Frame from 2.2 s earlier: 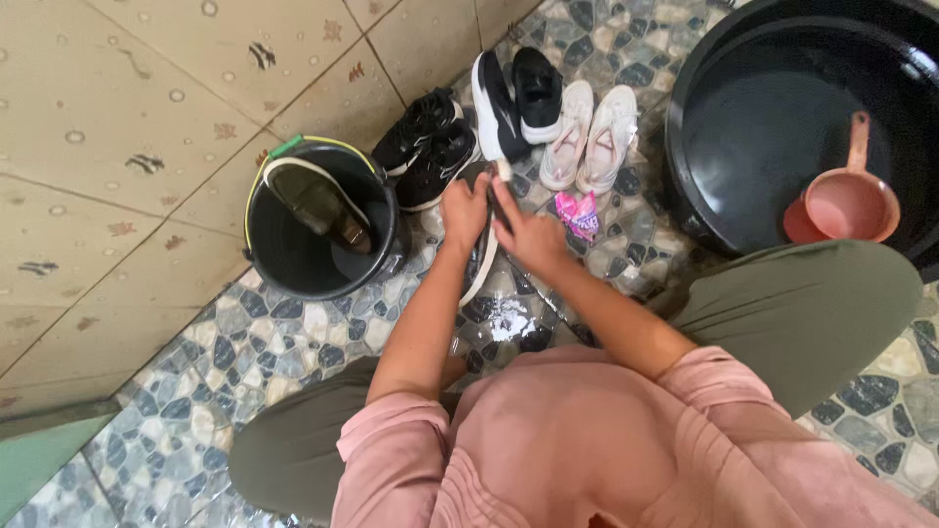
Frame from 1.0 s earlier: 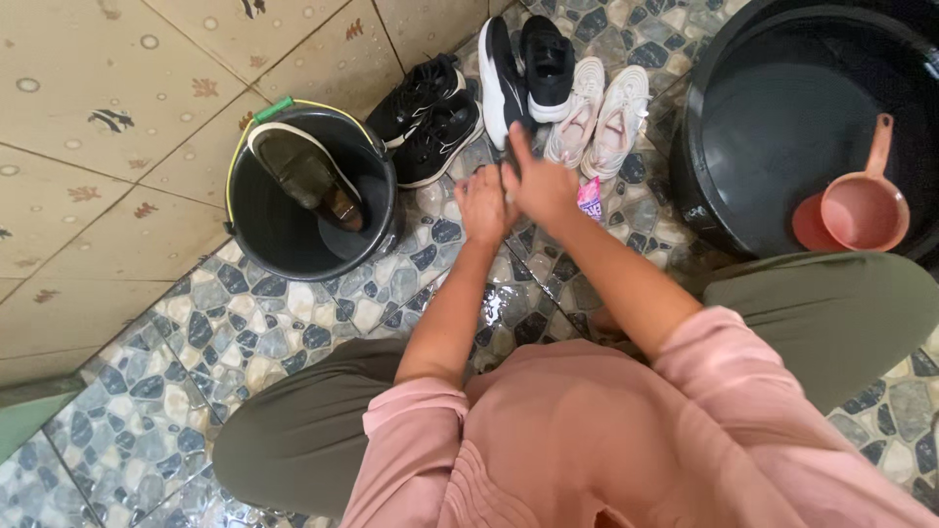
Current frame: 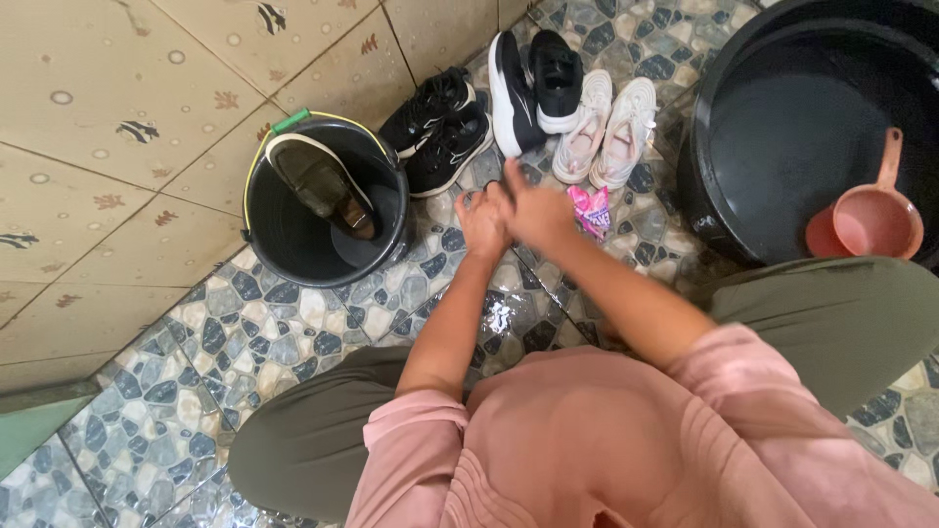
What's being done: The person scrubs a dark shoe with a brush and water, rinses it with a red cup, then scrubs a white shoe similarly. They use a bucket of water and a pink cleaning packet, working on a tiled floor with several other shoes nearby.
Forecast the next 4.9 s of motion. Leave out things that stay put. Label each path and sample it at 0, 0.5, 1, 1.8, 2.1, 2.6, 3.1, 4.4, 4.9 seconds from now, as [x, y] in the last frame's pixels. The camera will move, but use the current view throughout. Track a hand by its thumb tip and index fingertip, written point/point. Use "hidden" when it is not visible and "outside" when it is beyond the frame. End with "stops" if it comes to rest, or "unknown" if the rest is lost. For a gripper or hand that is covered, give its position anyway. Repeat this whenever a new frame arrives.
olive green shoe with white sole: [500, 198] [502, 197] [516, 192] [521, 188] [526, 189] [515, 186] [526, 176] [544, 181] [533, 187]
dark scrub brush with white bristles: [512, 186] [516, 190] [547, 162] [527, 204] [536, 196] [497, 214] [549, 177] [533, 185] [510, 211]
left hand: [513, 213]/[501, 196] [519, 221]/[506, 198] [532, 216]/[511, 195] [509, 237]/[497, 212] [511, 241]/[499, 217] [496, 231]/[489, 217] [534, 202]/[516, 168] [524, 227]/[504, 207] [503, 237]/[492, 214]
right hand: [504, 188]/[516, 149] [512, 193]/[519, 158] [534, 162]/[542, 158] [518, 199]/[536, 180] [515, 195]/[531, 187] [496, 211]/[510, 188] [547, 164]/[554, 157] [523, 182]/[534, 170] [510, 206]/[532, 187]

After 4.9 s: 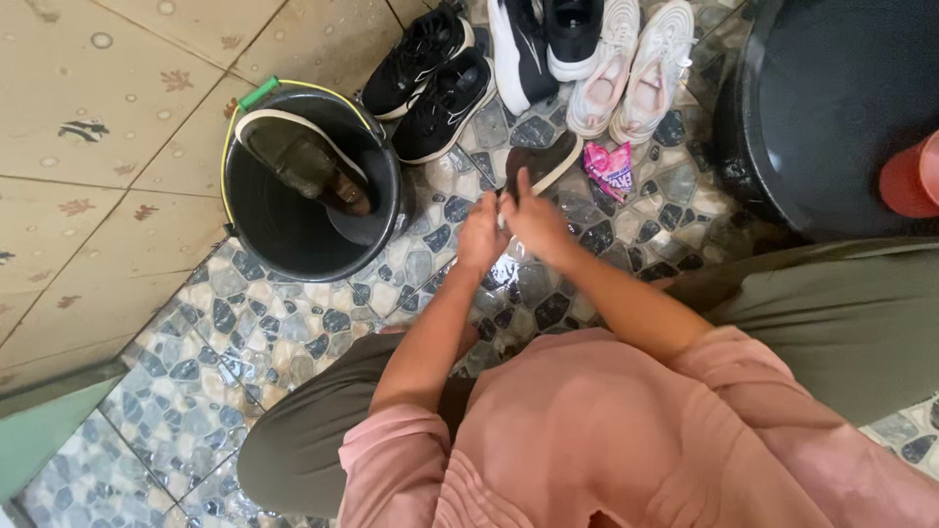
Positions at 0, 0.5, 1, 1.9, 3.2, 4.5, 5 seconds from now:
olive green shoe with white sole: [540, 167] [533, 168] [526, 180] [533, 173] [522, 177] [530, 191] [516, 187]
dark scrub brush with white bristles: [515, 194] [546, 165] [532, 177] [499, 212] [552, 166] [552, 130] [533, 148]
left hand: [508, 226]/[494, 201] [515, 227]/[496, 203] [505, 233]/[489, 211] [486, 221]/[485, 188] [494, 229]/[482, 203] [523, 238]/[511, 220] [521, 237]/[504, 219]
right hand: [515, 190]/[539, 163] [522, 180]/[548, 158] [522, 192]/[537, 155] [503, 204]/[495, 174] [537, 182]/[543, 148] [531, 151]/[551, 105] [523, 180]/[538, 130]

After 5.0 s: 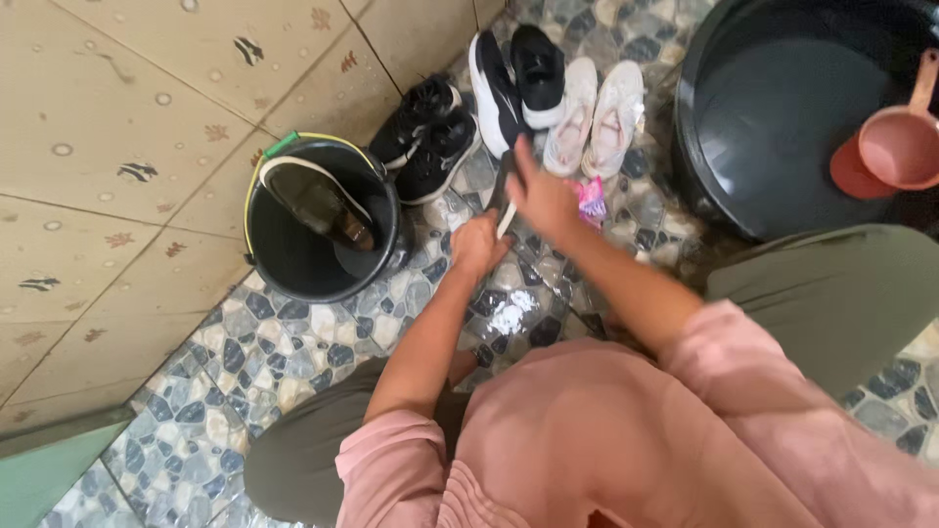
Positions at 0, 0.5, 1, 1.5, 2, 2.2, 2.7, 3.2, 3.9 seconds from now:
olive green shoe with white sole: [503, 198] [499, 193] [508, 217] [497, 207] [508, 231] [511, 215] [514, 211] [518, 207] [479, 217]
dark scrub brush with white bristles: [516, 164] [502, 218] [519, 178] [535, 180] [512, 205] [518, 172] [510, 217] [541, 184] [515, 195]
left hand: [509, 242]/[493, 228] [499, 240]/[491, 227] [506, 255]/[496, 235] [503, 243]/[488, 220] [518, 240]/[509, 230] [515, 243]/[507, 230] [521, 240]/[514, 224] [523, 229]/[506, 210] [523, 212]/[515, 211]
right hand: [508, 192]/[520, 150] [507, 215]/[512, 172] [509, 201]/[517, 162] [538, 170]/[523, 178] [508, 212]/[510, 164] [508, 195]/[518, 152] [509, 205]/[517, 165] [542, 173]/[540, 164] [508, 207]/[520, 166]

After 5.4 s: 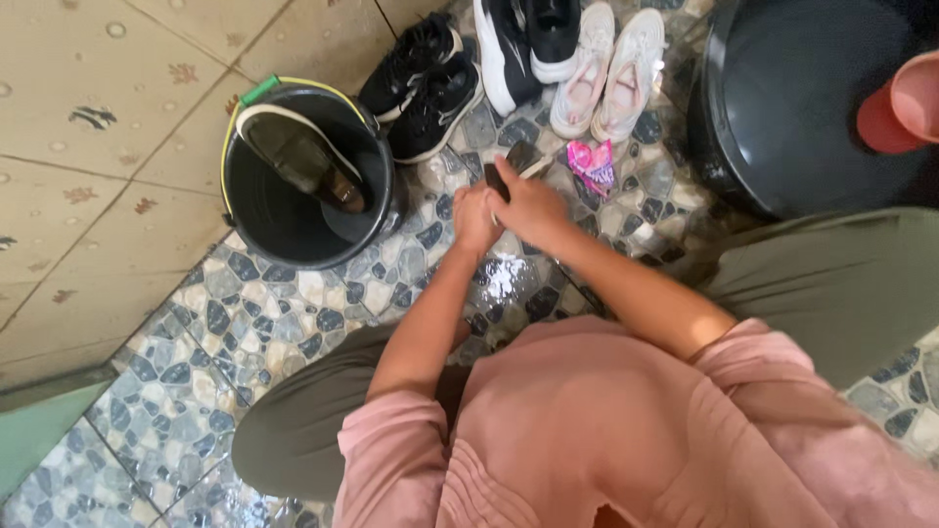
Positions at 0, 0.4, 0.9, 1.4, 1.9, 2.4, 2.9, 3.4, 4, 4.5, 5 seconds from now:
olive green shoe with white sole: [518, 166] [515, 168] [491, 177] [504, 182] [497, 186] [484, 188] [464, 189] [470, 182] [493, 158] [488, 189] [495, 184]
dark scrub brush with white bristles: [496, 183] [491, 193] [509, 170] [570, 163] [562, 161] [547, 149] [525, 162] [521, 149] [514, 145] [514, 166] [497, 189]
left hand: [511, 210]/[505, 188] [496, 218]/[497, 205] [461, 210]/[455, 195] [446, 220]/[451, 202] [503, 188]/[495, 169] [473, 220]/[474, 222] [448, 192]/[431, 203] [455, 188]/[451, 178] [480, 167]/[480, 162] [485, 190]/[483, 180] [463, 175]/[487, 186]
right hand: [498, 188]/[509, 149] [495, 196]/[502, 160] [504, 187]/[509, 156] [557, 168]/[574, 140] [568, 145]/[556, 163] [552, 138]/[542, 161] [529, 153]/[522, 171] [525, 144]/[518, 134] [502, 165]/[501, 121] [517, 169]/[520, 137] [497, 185]/[498, 158]

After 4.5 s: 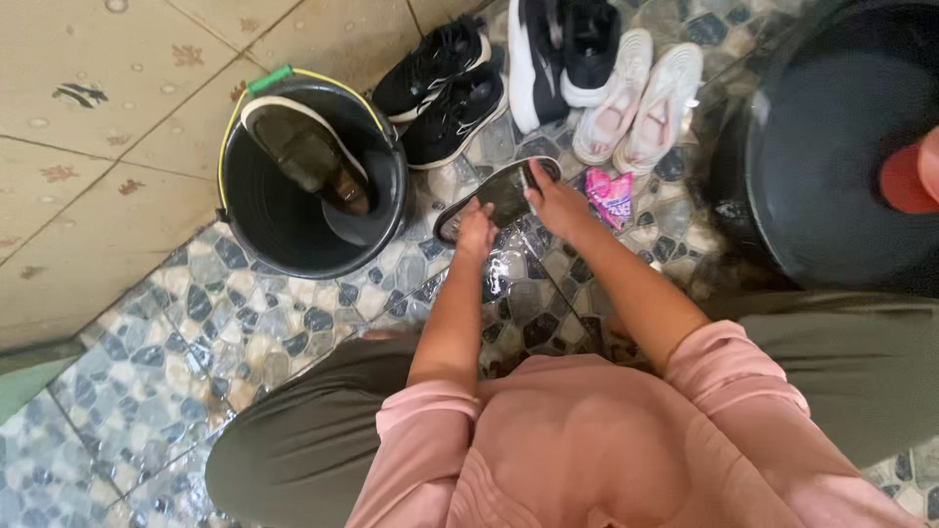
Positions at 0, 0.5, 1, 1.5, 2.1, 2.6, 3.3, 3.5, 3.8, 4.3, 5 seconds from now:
olive green shoe with white sole: [497, 198] [505, 193] [507, 190] [514, 191] [511, 187] [509, 191] [511, 193] [509, 196] [503, 193] [522, 142] [550, 154]
dark scrub brush with white bristles: [530, 180] [507, 200] [539, 172] [504, 200] [551, 174] [514, 194] [494, 186] [544, 148] [530, 172] [510, 193] [505, 155]
left hand: [494, 199]/[492, 188] [473, 183]/[495, 193] [469, 178]/[495, 184] [474, 173]/[509, 180] [477, 179]/[503, 181] [480, 182]/[510, 185] [479, 188]/[516, 195] [488, 194]/[498, 198] [508, 187]/[499, 194] [482, 145]/[494, 151] [468, 154]/[532, 170]
right hand: [533, 186]/[539, 150] [507, 196]/[511, 166] [522, 194]/[529, 160] [518, 210]/[518, 173] [537, 191]/[544, 188] [524, 202]/[512, 172] [508, 190]/[500, 166] [532, 170]/[537, 141] [524, 189]/[523, 158] [507, 205]/[508, 155] [510, 180]/[519, 135]

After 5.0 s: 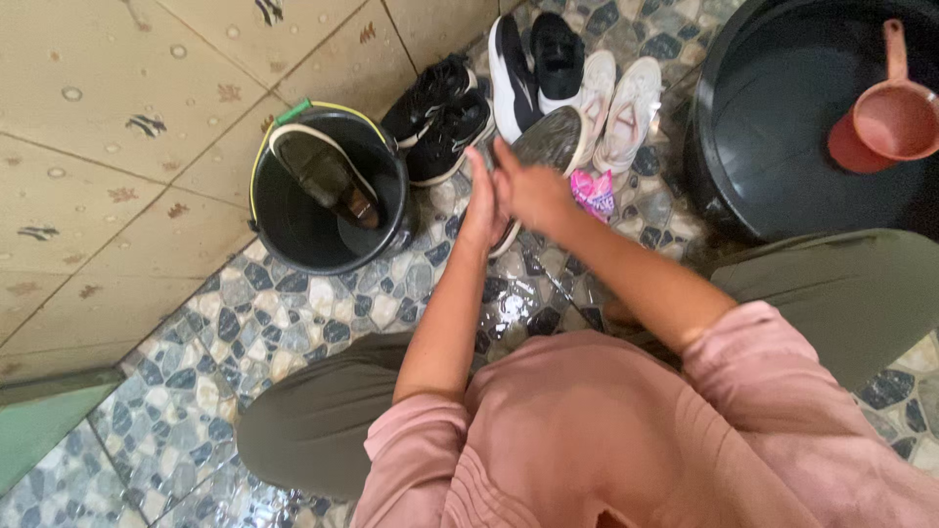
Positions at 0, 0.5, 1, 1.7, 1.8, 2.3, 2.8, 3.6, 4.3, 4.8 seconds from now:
olive green shoe with white sole: [537, 158] [507, 172] [509, 190] [508, 166] [499, 156] [503, 183] [516, 177] [504, 193] [515, 180] [534, 179]
dark scrub brush with white bristles: [499, 158] [509, 190] [536, 140] [506, 196] [527, 157] [560, 120] [504, 182] [531, 168] [584, 119] [550, 130]
left hand: [468, 159]/[524, 176] [443, 154]/[500, 153] [438, 157]/[500, 159] [465, 155]/[494, 160] [484, 165]/[489, 161] [503, 174]/[500, 168] [475, 155]/[511, 165] [503, 185]/[496, 190] [505, 194]/[502, 178] [527, 190]/[531, 184]
right hand: [504, 178]/[509, 143] [510, 204]/[499, 163] [528, 171]/[532, 126] [516, 214]/[501, 173] [524, 189]/[518, 147] [548, 140]/[561, 94] [504, 182]/[512, 144] [534, 183]/[536, 142] [576, 120]/[590, 85] [546, 148]/[564, 91]

